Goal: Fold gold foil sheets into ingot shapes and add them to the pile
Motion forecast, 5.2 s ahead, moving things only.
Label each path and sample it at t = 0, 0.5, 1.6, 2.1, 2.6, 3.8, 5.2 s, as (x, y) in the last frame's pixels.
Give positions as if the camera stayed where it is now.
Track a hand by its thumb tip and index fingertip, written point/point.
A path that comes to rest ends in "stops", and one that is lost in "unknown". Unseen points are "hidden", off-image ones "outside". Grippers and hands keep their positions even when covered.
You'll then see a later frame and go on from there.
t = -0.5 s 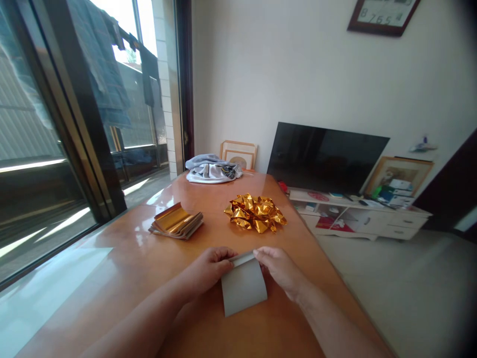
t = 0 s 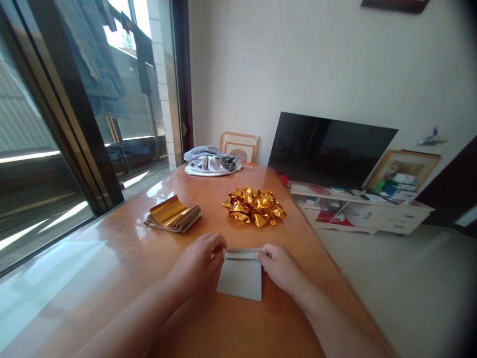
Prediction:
gold foil sheet with white backing: (241, 274) (244, 274) (235, 282) (238, 274) (243, 274) (242, 267) (240, 253)
left hand: (220, 253)/(226, 253) (235, 267)/(242, 266) (224, 259)/(229, 258) (225, 254)/(227, 257) (234, 252)/(233, 239) (242, 259)/(242, 263) (232, 245)/(232, 243)
right hand: (258, 255)/(265, 265) (269, 253)/(266, 258) (263, 257)/(260, 259) (261, 254)/(260, 263) (261, 255)/(255, 257) (258, 265)/(253, 264) (261, 247)/(261, 253)

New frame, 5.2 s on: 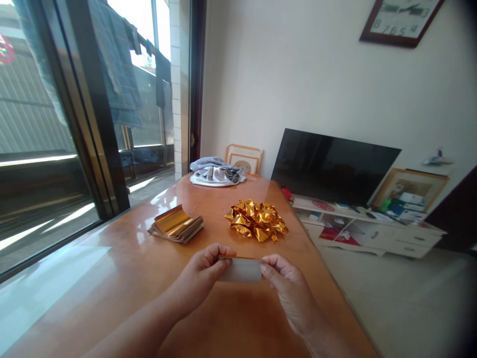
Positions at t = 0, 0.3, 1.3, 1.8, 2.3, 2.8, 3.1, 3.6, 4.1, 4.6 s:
gold foil sheet with white backing: (241, 270) (241, 276) (237, 296) (233, 297) (244, 292) (248, 292) stops
left hand: (234, 261)/(233, 258) (234, 260)/(233, 257) (220, 275)/(229, 264) (221, 274)/(228, 260) (235, 291)/(249, 293) (246, 303)/(256, 286) (247, 304)/(256, 285) (249, 301)/(253, 287) stops
right hand: (262, 264)/(262, 270) (263, 264)/(264, 266) (263, 273)/(261, 268) (258, 276)/(258, 278) (262, 272)/(264, 273) (262, 268)/(263, 264) (258, 274)/(260, 276) stops

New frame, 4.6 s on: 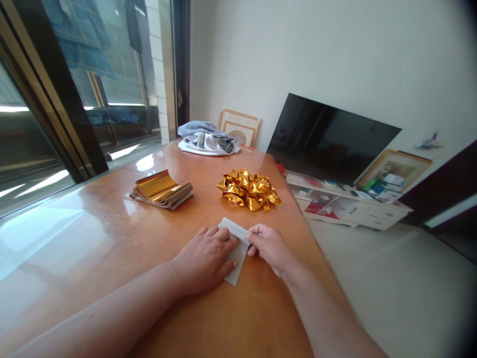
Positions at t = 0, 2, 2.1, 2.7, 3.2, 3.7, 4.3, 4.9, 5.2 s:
gold foil sheet with white backing: (237, 253) (235, 254) (235, 255) (235, 257) (235, 257) (233, 256) (227, 256) stops
right hand: (247, 236)/(249, 239) (243, 237)/(245, 236) (243, 237)/(245, 237) (251, 241)/(251, 237) (252, 246)/(246, 249) (245, 267)/(242, 262) (246, 264)/(243, 264) (246, 260)/(244, 264) (256, 248)/(251, 255)

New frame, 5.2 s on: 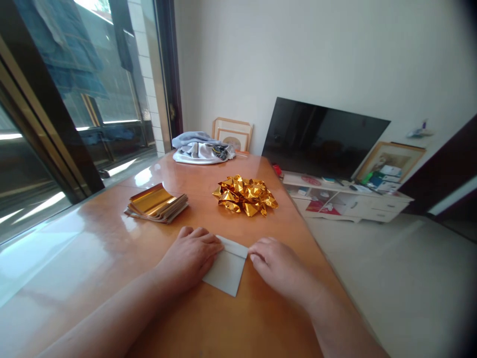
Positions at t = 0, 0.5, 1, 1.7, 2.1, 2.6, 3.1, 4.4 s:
gold foil sheet with white backing: (226, 266) (223, 264) (222, 265) (220, 267) (221, 266) (224, 257) (232, 247) (233, 251)
left hand: (218, 255)/(225, 256) (217, 254)/(226, 253) (215, 254)/(224, 252) (217, 296)/(224, 252) (219, 286)/(223, 252) (219, 283)/(224, 252) (225, 257)/(226, 258) (222, 253)/(223, 243)
right hand: (254, 255)/(250, 263) (226, 302)/(232, 286) (232, 296)/(235, 285) (236, 286)/(236, 283) (234, 295)/(235, 280) (237, 276)/(239, 277) (250, 255)/(248, 262) (250, 250)/(257, 261)

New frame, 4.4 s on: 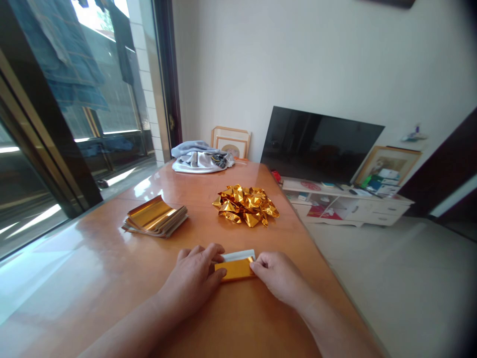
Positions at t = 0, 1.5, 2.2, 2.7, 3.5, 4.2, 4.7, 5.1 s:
left hand: (224, 270)/(224, 259) (230, 278)/(232, 280) (240, 310)/(235, 274) (242, 308)/(239, 281) (241, 310)/(241, 276) (242, 315)/(245, 278) (243, 318)/(247, 277) (242, 319)/(245, 279)
right hand: (253, 265)/(261, 277) (255, 265)/(259, 273) (256, 265)/(259, 275) (256, 265)/(260, 272) (256, 265)/(261, 270) (259, 263)/(261, 266) (248, 297)/(240, 282) (261, 293)/(258, 286)

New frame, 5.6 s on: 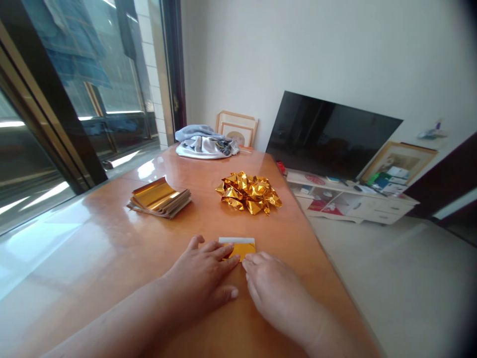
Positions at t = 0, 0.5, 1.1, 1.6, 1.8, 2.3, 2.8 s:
left hand: (238, 291)/(244, 262) (222, 253)/(233, 257) (216, 257)/(231, 260) (216, 255)/(231, 259) (215, 255)/(230, 260) (220, 258)/(231, 260) (218, 257)/(230, 263)
right hand: (250, 273)/(242, 272) (249, 273)/(242, 273) (246, 277)/(234, 270) (236, 278)/(221, 262) (234, 279)/(218, 261) (242, 280)/(225, 270) (264, 263)/(257, 266)

